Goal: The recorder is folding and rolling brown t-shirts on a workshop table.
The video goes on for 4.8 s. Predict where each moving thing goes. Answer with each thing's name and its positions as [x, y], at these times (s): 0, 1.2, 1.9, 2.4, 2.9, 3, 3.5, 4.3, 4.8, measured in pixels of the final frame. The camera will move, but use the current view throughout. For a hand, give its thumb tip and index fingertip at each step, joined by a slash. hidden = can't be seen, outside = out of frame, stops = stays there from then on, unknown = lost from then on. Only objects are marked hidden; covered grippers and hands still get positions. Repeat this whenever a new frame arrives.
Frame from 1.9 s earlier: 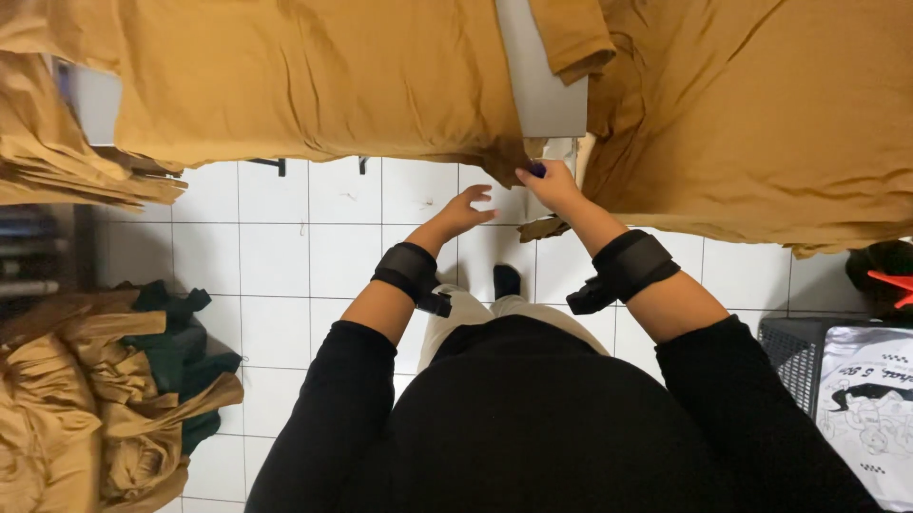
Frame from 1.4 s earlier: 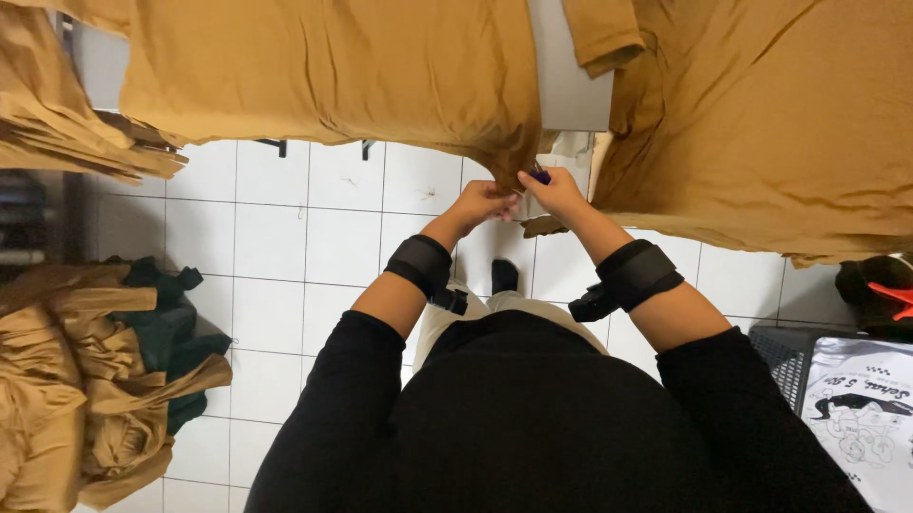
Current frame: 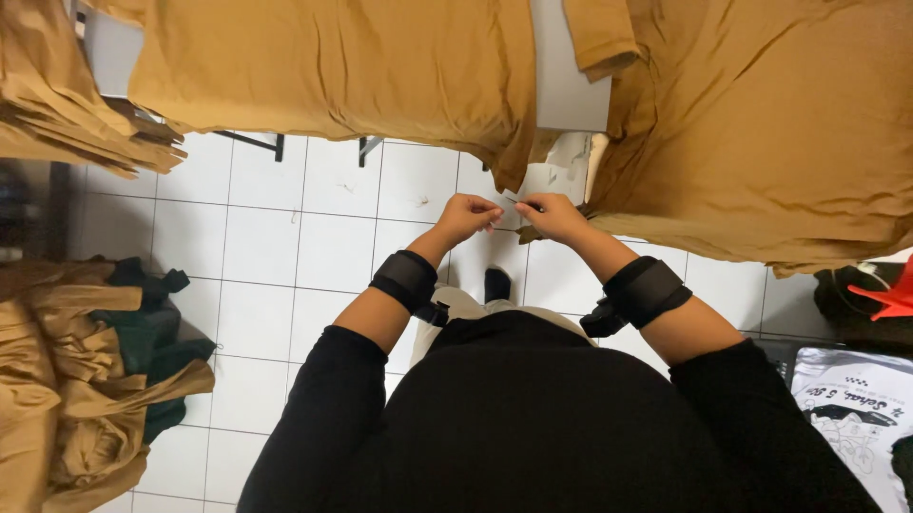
purple thread snips: [525, 204] [616, 298] [490, 226] [322, 231] [316, 224] [320, 213] [252, 147] [182, 70] [197, 87]
left hand: [500, 211]/[501, 214] [508, 211]/[507, 195] [329, 226]/[323, 211] [242, 182]/[214, 162] [174, 107]/[175, 96] [187, 106]/[186, 103] [164, 81]/[163, 84] [152, 64]/[154, 66] [154, 63]/[156, 66]
right hand: [516, 207]/[520, 206] [611, 299]/[609, 301] [483, 228]/[490, 226] [314, 238]/[326, 232] [301, 232]/[316, 225] [304, 225]/[319, 217] [237, 165]/[252, 151] [188, 82]/[187, 72] [201, 98]/[205, 93]

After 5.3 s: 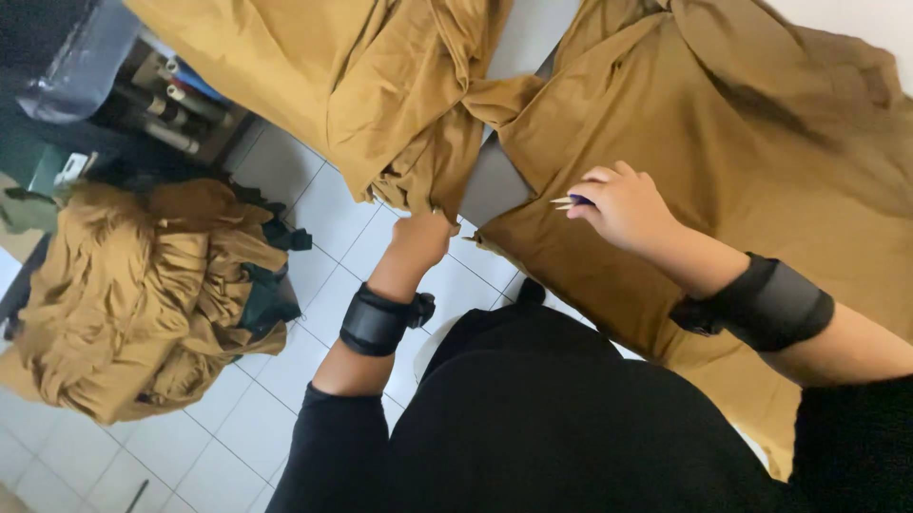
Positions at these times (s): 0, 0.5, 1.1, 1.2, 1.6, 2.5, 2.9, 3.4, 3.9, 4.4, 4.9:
brown long-sleeved t-shirt: [742, 178] [742, 178] [742, 178] [742, 178] [742, 178] [742, 178] [742, 178] [849, 295] [802, 310] [790, 297] [792, 261]
purple thread snips: [573, 201] [631, 289] [590, 283] [588, 276] [569, 238] [693, 369] [799, 487] outside outside outside outside
left hand: [450, 240]/[440, 236] [528, 251]/[541, 235] [541, 224]/[541, 223] [543, 218]/[544, 216] [547, 214]/[550, 213] [474, 288]/[470, 280] [503, 250]/[499, 219] [537, 253]/[526, 242] [500, 270]/[488, 262] [501, 288]/[491, 280] [547, 253]/[541, 232]
right hand: [571, 215]/[574, 200] [624, 298]/[634, 286] [585, 296]/[597, 287] [581, 292]/[596, 283] [564, 249]/[580, 242] [675, 368]/[686, 360] [804, 476]/[793, 468] [886, 504]/outside outside [900, 462]/outside [912, 451]/outside

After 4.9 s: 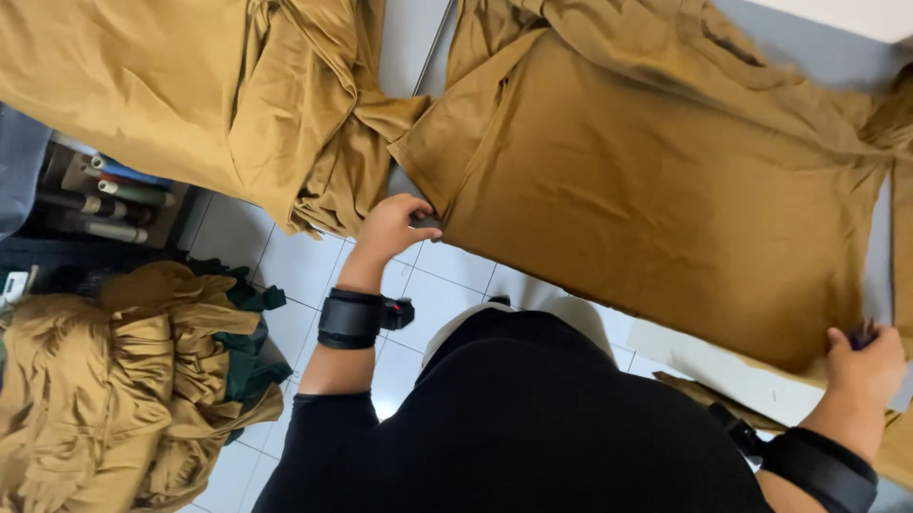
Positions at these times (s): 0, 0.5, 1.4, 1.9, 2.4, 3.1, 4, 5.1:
brown long-sleeved t-shirt: [663, 185] [648, 159] [648, 159] [648, 159] [657, 159] [658, 189] [657, 205] [660, 184]
purple thread snips: [863, 335] [798, 250] [564, 210] [758, 281] [775, 313] [779, 328] [804, 357] [826, 360]
left hand: [438, 231]/[429, 214] [419, 198]/[414, 195] [393, 254]/[387, 250] [394, 150]/[381, 128] [284, 21]/[281, 19] [469, 211]/[462, 202] [255, 164]/[262, 153] [457, 193]/[446, 180]
right hand: [828, 335]/[865, 340] [783, 262]/[796, 256] [561, 229]/[570, 214] [727, 280]/[761, 272] [741, 309]/[794, 295] [755, 322]/[784, 315] [785, 348]/[808, 351] [801, 352]/[809, 338]

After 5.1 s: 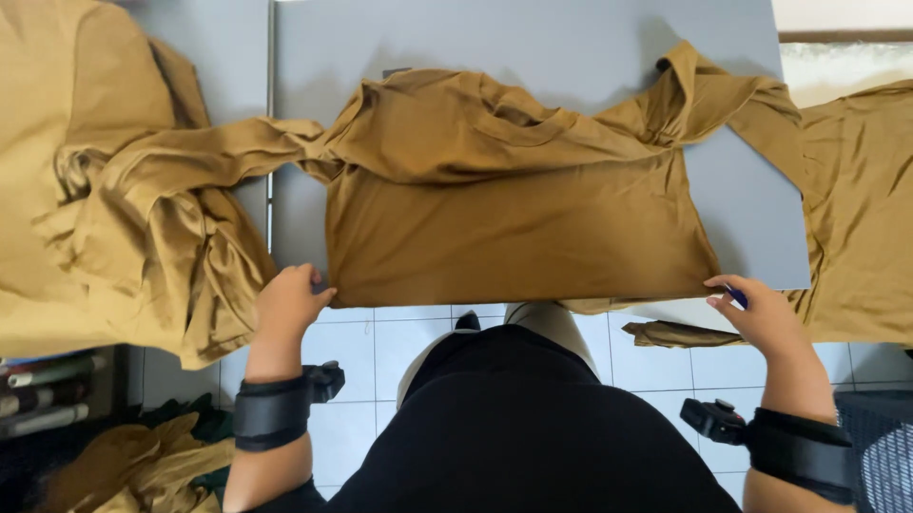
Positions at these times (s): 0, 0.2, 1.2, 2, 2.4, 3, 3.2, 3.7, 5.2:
brown long-sleeved t-shirt: [514, 200] [510, 190] [515, 149] [518, 119] [546, 185] [539, 195] stops
purple thread snips: [735, 295] [737, 276] outside [815, 68] [743, 207] [709, 211] [628, 214] [653, 213] [593, 286]
left hand: [332, 291]/[316, 283] [335, 285]/[318, 270] [385, 86]/[374, 59] [296, 62]/[294, 54] [363, 217]/[367, 211] [382, 270]/[375, 226] [379, 270]/[373, 227] [387, 272]/[377, 230] [494, 272]/[512, 256]
right hand: [711, 297]/[713, 279] [717, 282]/[714, 269] outside [779, 60]/[779, 59] [730, 207]/[730, 191] [689, 208]/[700, 190] [604, 213]/[619, 203] [628, 212]/[630, 215] [591, 278]/[580, 271]

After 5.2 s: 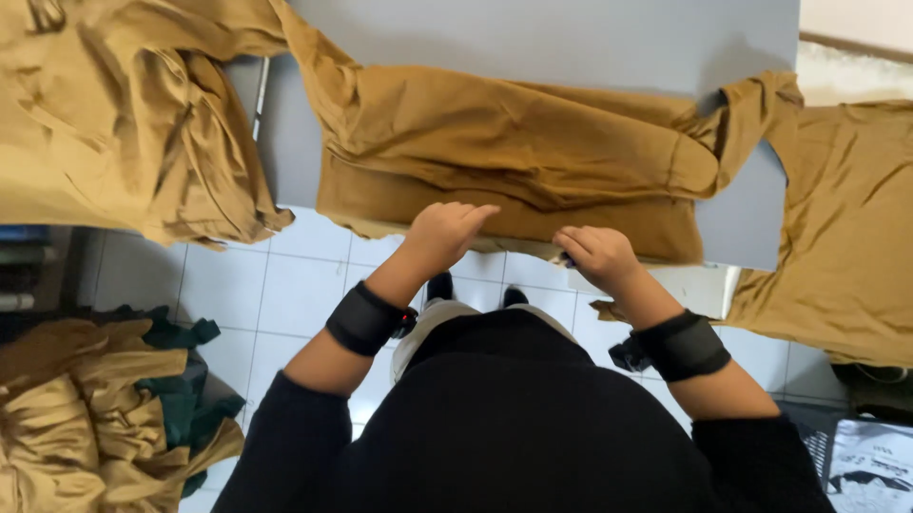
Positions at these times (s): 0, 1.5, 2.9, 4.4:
brown long-sleeved t-shirt: [514, 160] [514, 160] [514, 160] [493, 164]
purple thread snips: [568, 258] [577, 196] [753, 258] [483, 228]
left hand: [473, 228]/[493, 214] [545, 227]/[557, 222] [393, 258]/[418, 246] [388, 184]/[386, 178]
right hand: [567, 250]/[558, 241] [578, 203]/[578, 189] [737, 257]/[751, 237] [476, 232]/[479, 213]

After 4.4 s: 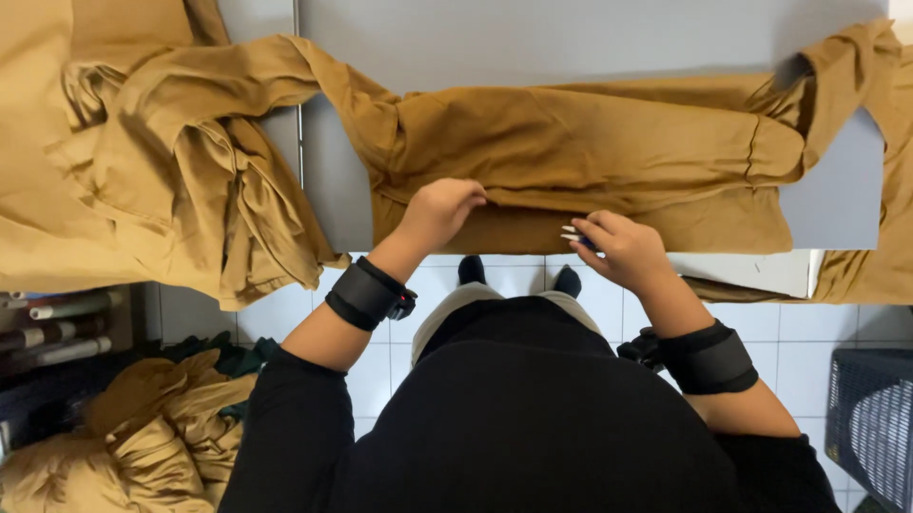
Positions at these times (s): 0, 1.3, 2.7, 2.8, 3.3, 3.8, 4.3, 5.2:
brown long-sleeved t-shirt: [578, 168] [580, 63] [620, 49] [616, 54] [614, 53] [606, 43] [601, 60] [636, 62]
purple thread snips: [581, 238] outside [808, 147] [809, 149] [825, 107] [833, 52] [831, 35] [874, 144]
left hand: [481, 205]/[480, 199] outside [456, 143]/[455, 101] [462, 154]/[454, 111] [427, 160]/[447, 93] [433, 110]/[442, 42] [427, 84]/[436, 34] [472, 149]/[468, 114]
right hand: [573, 242]/[575, 223] outside [781, 158]/[807, 116] [783, 162]/[809, 121] [794, 130]/[829, 81] [803, 77]/[841, 21] [804, 65]/[836, 15] [841, 156]/[870, 132]

